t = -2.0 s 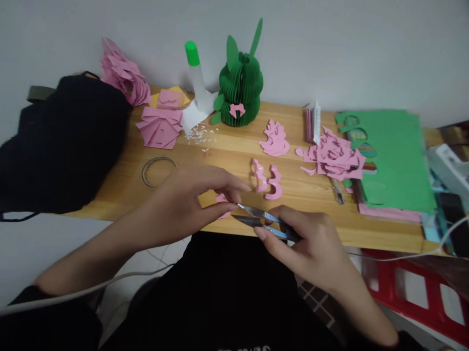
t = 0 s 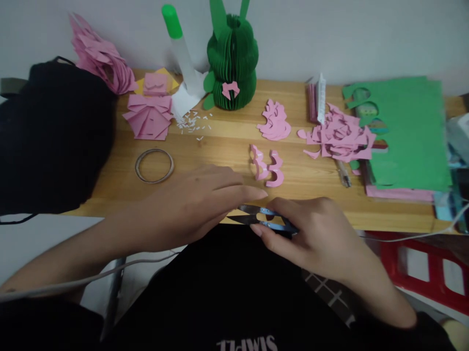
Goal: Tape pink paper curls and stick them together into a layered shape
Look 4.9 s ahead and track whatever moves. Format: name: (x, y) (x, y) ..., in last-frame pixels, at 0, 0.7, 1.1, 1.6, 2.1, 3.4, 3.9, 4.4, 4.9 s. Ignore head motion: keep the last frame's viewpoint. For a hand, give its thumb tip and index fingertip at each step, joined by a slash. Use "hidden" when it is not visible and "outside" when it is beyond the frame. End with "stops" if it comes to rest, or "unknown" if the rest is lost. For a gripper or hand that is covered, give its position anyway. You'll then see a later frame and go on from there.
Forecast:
blue-handled thread snips: (262, 217) (261, 222) (260, 225) (261, 198) (246, 174) (231, 185) (230, 186) (231, 184) (236, 186)
left hand: (234, 204)/(264, 202) (234, 211)/(261, 213) (232, 216)/(267, 200) (206, 194)/(192, 147) (201, 190)/(202, 163) (216, 241)/(226, 209) (219, 240)/(226, 210) (222, 240)/(228, 210) (191, 223)/(216, 199)
right hand: (257, 224)/(263, 217) (254, 228)/(264, 222) (254, 230)/(272, 229) (246, 206)/(252, 206) (224, 187)/(227, 186) (224, 191)/(226, 195) (226, 194)/(227, 195) (226, 190)/(231, 194) (225, 194)/(224, 199)

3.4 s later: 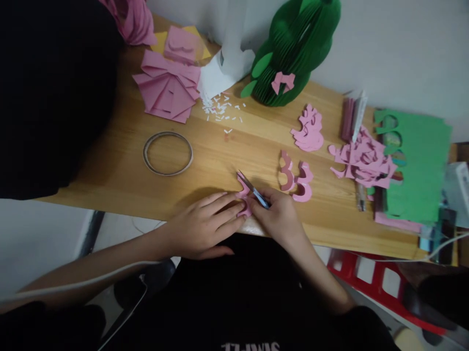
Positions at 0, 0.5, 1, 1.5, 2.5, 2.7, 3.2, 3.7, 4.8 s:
blue-handled thread snips: (255, 192) (251, 191) (252, 190) (271, 199) (252, 213) (249, 212) (248, 211) (245, 209) (329, 191)
thin pink paper curl: (244, 196) (243, 193) (244, 197) (248, 197) (244, 195) (245, 193) (245, 192) (244, 191) (259, 219)
left hand: (236, 255)/(251, 221) (238, 254)/(248, 220) (240, 253)/(249, 219) (229, 244)/(253, 214) (237, 250)/(238, 219) (238, 250)/(236, 218) (237, 250)/(236, 220) (238, 247)/(236, 219) (256, 237)/(258, 235)
right hand: (248, 198)/(245, 202) (247, 200)/(244, 201) (247, 196)/(251, 201) (257, 205)/(253, 211) (245, 218)/(245, 223) (242, 216)/(241, 219) (242, 215)/(244, 221) (242, 216)/(244, 221) (327, 195)/(324, 193)

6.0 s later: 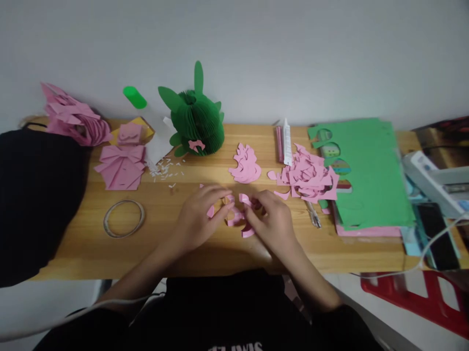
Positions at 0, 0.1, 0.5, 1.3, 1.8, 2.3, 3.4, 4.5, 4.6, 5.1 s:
thin pink paper curl: (210, 207) (203, 193) stops
pink paper curl with tape: (248, 214) (246, 214) (242, 207) (239, 211) (240, 211) (240, 211) (212, 235) (179, 243) (178, 244) (168, 243)
left hand: (228, 203)/(233, 194) (234, 201)/(239, 191) (235, 197)/(239, 194) (236, 201)/(243, 194) (235, 202)/(242, 194) (233, 202)/(242, 193) (204, 209)/(214, 201) (167, 211)/(178, 206) (166, 212)/(176, 207) (154, 209)/(166, 205)
right hand: (247, 204)/(246, 204) (245, 204)/(243, 200) (243, 204)/(240, 200) (245, 208)/(239, 206) (243, 209)/(239, 207) (243, 211)/(238, 204) (216, 209)/(213, 212) (177, 167)/(167, 168) (174, 169)/(167, 169) (146, 156)/(171, 180)

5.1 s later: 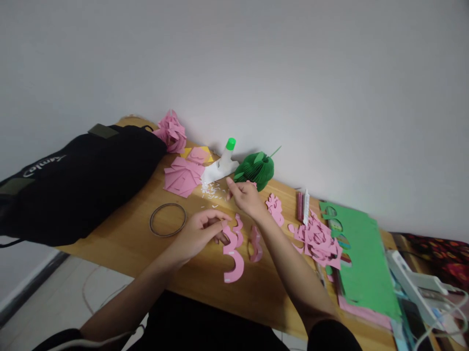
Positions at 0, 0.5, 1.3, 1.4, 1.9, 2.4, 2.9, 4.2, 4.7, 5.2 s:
pink paper curl with tape: (233, 253) (260, 217) (305, 200) (306, 201) (312, 204) (313, 206) (305, 205) (315, 206) (332, 209) (334, 211)
left hand: (229, 222)/(230, 221) (265, 184)/(270, 177) (295, 207)/(295, 202) (296, 208)/(299, 203) (297, 210)/(308, 207) (297, 210)/(309, 207) (293, 203)/(298, 202) (289, 201)/(288, 206) (299, 212)/(306, 214) (299, 214)/(307, 216)
right hand: (223, 180)/(228, 202) (258, 225)/(247, 229) (294, 215)/(286, 221) (295, 217)/(288, 225) (299, 222)/(290, 226) (300, 224)/(293, 231) (297, 221)/(294, 232) (294, 217)/(292, 223) (303, 219)/(300, 229) (303, 222)/(303, 234)

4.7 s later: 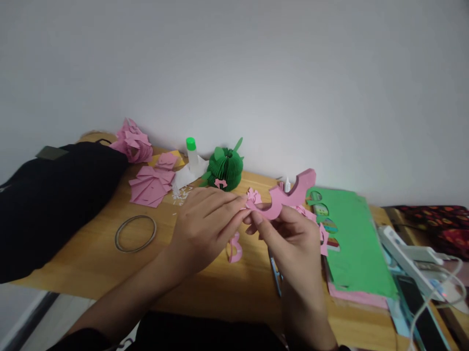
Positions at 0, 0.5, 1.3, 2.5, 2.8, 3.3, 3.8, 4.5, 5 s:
pink paper curl with tape: (280, 199) (280, 201) (281, 202) (283, 204) (284, 207) (282, 205) (274, 199) (271, 209) (254, 257)
left hand: (244, 208)/(251, 210) (243, 210)/(251, 211) (238, 212)/(250, 213) (244, 213)/(252, 213) (243, 217)/(253, 215) (241, 216)/(249, 217) (218, 207)/(221, 209) (183, 197)/(174, 207) (193, 212)/(199, 213)
right hand: (253, 215)/(252, 225) (253, 217)/(253, 231) (252, 220)/(255, 240) (253, 221)/(257, 241) (253, 225)/(257, 247) (255, 224)/(255, 242) (249, 216)/(248, 230) (250, 227)/(257, 236) (241, 270)/(247, 284)

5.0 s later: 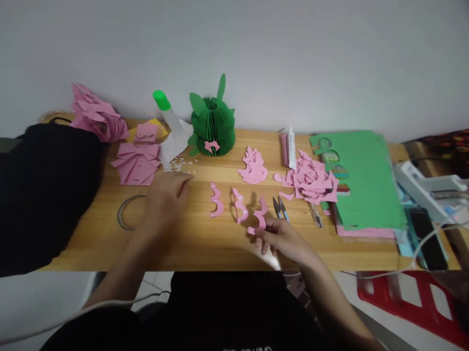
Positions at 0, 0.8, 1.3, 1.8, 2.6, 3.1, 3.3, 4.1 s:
layered pink paper curl: (239, 206) (253, 211) (264, 215) (266, 216) (266, 231) (255, 234) (253, 240) (252, 241)
pink paper curl with tape: (259, 215) (259, 218) (281, 230) (287, 225) (281, 239) (295, 251) (278, 249) (269, 248)
left hand: (188, 183)/(195, 183) (244, 224)/(247, 231) (255, 218)/(258, 218) (259, 216)/(261, 216) (260, 217)/(261, 206) (250, 219)/(252, 200) (256, 222)/(254, 204) (263, 220)/(255, 208)
right hand: (248, 229)/(256, 239) (260, 205)/(259, 227) (282, 215)/(273, 225) (290, 214)/(280, 222) (280, 216)/(269, 229) (283, 222)/(281, 213) (271, 219)/(269, 214) (265, 222)/(263, 214)

